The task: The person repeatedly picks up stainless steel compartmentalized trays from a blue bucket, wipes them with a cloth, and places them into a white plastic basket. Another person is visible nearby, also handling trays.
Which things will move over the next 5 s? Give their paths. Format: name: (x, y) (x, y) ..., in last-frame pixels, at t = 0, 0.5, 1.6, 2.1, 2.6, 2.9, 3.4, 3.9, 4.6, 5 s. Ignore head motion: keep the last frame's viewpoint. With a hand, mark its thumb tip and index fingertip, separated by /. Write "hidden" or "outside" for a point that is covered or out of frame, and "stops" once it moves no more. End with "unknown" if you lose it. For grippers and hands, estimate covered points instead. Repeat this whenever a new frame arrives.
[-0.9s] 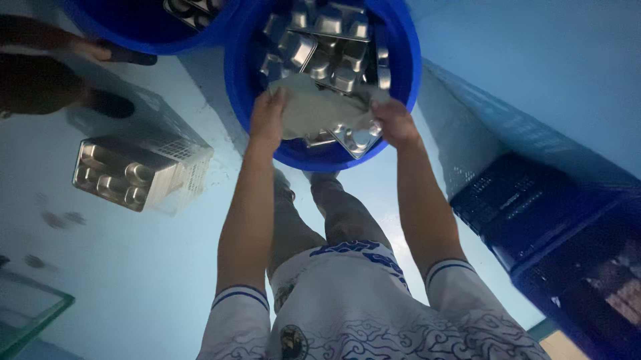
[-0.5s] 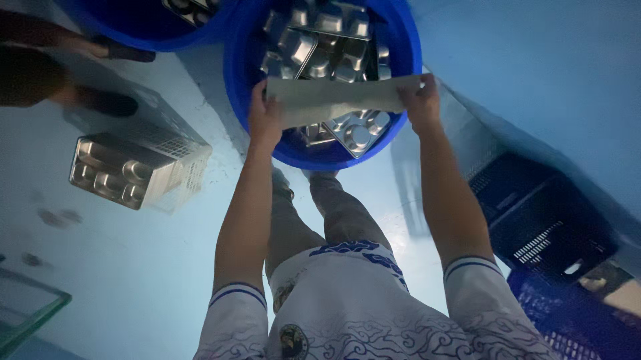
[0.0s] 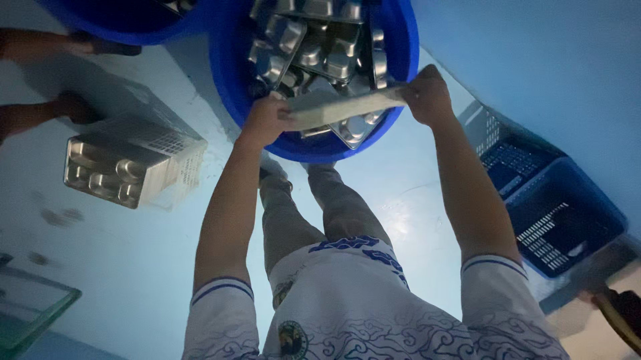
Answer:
off-white wiping cloth: (343, 108) (366, 116) (383, 104) (337, 76) (369, 124) (361, 135) (338, 160) (407, 106) (368, 169) (382, 182)
stainless steel compartment tray: hidden hidden (352, 37) (324, 50) (364, 84) (384, 91) (384, 69) (345, 50) (370, 100) (313, 56)
left hand: (294, 118)/(289, 103) (373, 142)/(368, 126) (376, 139)/(355, 78) (310, 109)/(316, 57) (334, 153)/(356, 79) (345, 160)/(356, 58) (322, 138)/(345, 57) (276, 113)/(303, 73) (345, 162)/(364, 72) (264, 97)/(294, 51)
right hand: (401, 93)/(405, 87) (371, 122)/(371, 117) (426, 132)/(386, 98) (340, 134)/(357, 67) (339, 163)/(367, 140) (323, 160)/(333, 132) (327, 172)/(353, 134) (389, 152)/(370, 148) (358, 192)/(347, 157) (378, 218)/(378, 189)

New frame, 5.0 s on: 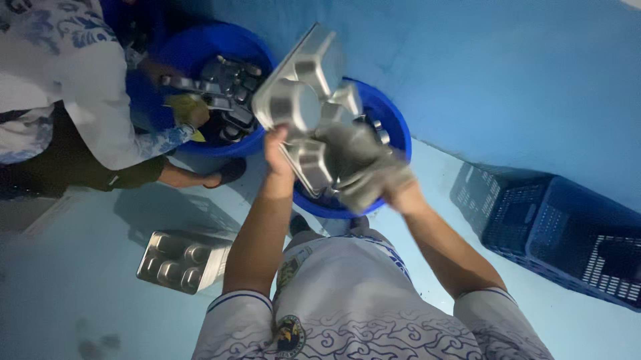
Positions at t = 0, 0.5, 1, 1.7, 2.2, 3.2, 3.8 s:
off-white wiping cloth: (359, 165) (386, 126) (400, 130) (409, 98) (407, 122) (389, 131) (328, 147)
stainless steel compartment tray: (309, 108) (326, 98) (346, 124) (374, 133) (335, 129) (335, 89) (355, 112)
left hand: (282, 131)/(299, 110) (268, 142)/(289, 102) (287, 166)/(304, 134) (344, 210)/(367, 147) (284, 187)/(300, 127) (278, 133)/(288, 112) (316, 134)/(321, 110)
right hand: (364, 197)/(357, 170) (351, 165)/(386, 123) (384, 123)/(401, 89) (400, 101)/(410, 80) (420, 86)/(400, 91) (390, 125)/(394, 108) (324, 176)/(314, 151)

